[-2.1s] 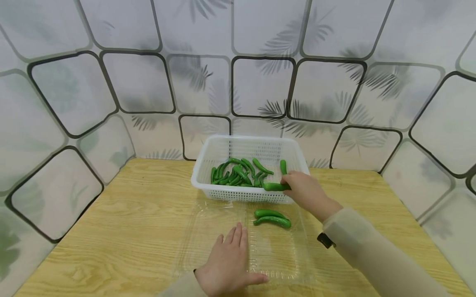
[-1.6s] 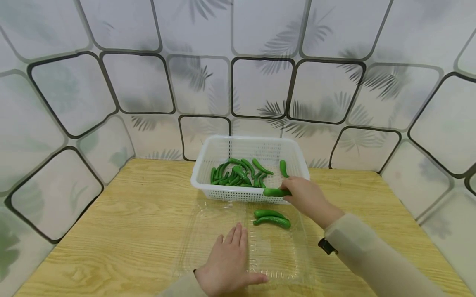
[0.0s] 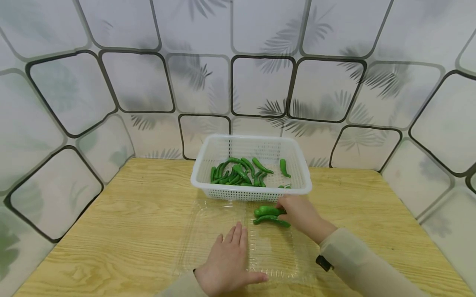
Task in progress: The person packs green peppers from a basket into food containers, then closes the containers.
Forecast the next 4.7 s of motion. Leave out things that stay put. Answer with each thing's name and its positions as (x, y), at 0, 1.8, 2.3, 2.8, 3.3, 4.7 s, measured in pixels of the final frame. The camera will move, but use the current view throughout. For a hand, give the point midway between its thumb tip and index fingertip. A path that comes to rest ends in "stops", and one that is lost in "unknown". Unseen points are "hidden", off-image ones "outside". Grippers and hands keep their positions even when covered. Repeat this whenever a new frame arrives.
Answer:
green pepper: (270, 211) (270, 220) (269, 223) stops
right hand: (277, 216) (276, 222) (275, 224) (276, 224) (276, 225) (274, 186)

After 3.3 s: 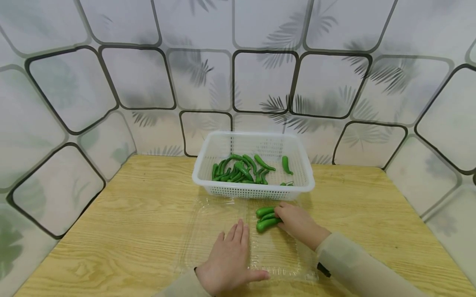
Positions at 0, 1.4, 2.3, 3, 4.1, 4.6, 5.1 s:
right hand: (279, 223) (276, 184) (279, 176) (281, 175) (282, 178) (280, 179) (274, 176)

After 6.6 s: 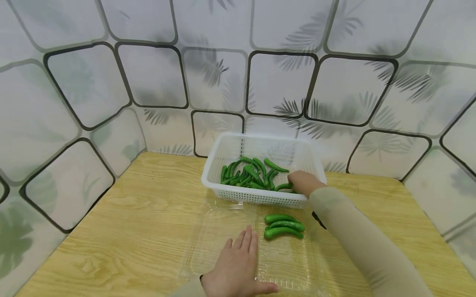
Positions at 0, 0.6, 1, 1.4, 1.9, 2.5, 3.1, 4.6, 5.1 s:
curved green pepper: (284, 186) (284, 179) (285, 179) (289, 179) (292, 181) (293, 184) (295, 185) (295, 197) (293, 206)
right hand: (291, 187) (291, 180) (294, 181) (298, 183) (300, 186) (301, 188) (304, 189) (304, 201) (302, 210)

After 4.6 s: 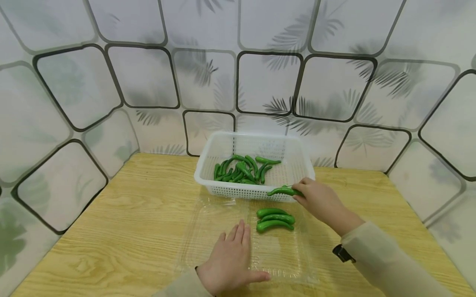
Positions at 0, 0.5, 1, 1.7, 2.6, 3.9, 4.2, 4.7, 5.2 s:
curved green pepper: (284, 191) (282, 199) (279, 214) (276, 228) (274, 230) (277, 230) stops
right hand: (293, 194) (291, 203) (286, 216) (284, 230) (282, 231) (279, 215) (278, 186) (272, 151) (269, 141)

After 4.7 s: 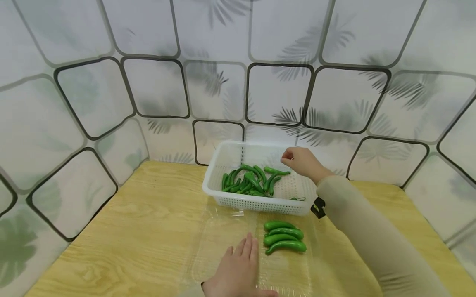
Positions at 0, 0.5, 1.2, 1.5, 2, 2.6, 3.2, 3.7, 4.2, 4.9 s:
tapered green pepper: (276, 172) (276, 172) (276, 172) (276, 172) (276, 172) (273, 170) (280, 178) (281, 173) (278, 162) (286, 168)
left hand: (266, 265) (257, 253) (260, 258) (261, 260) (259, 255) (263, 260) (259, 255) (260, 258) (264, 263) (266, 265)
right hand: (281, 161) (278, 150) (278, 156) (279, 161) (278, 168) (280, 176) (293, 185) (289, 182) (285, 171) (295, 174)

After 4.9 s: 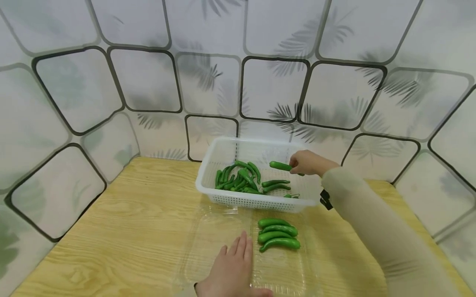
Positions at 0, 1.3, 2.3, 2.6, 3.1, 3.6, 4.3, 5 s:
tapered green pepper: (282, 166) (283, 185) (285, 189) (285, 190) (285, 190) (287, 194) (283, 226) (280, 248)
right hand: (290, 171) (290, 191) (293, 195) (293, 195) (294, 196) (295, 199) (290, 230) (288, 249)

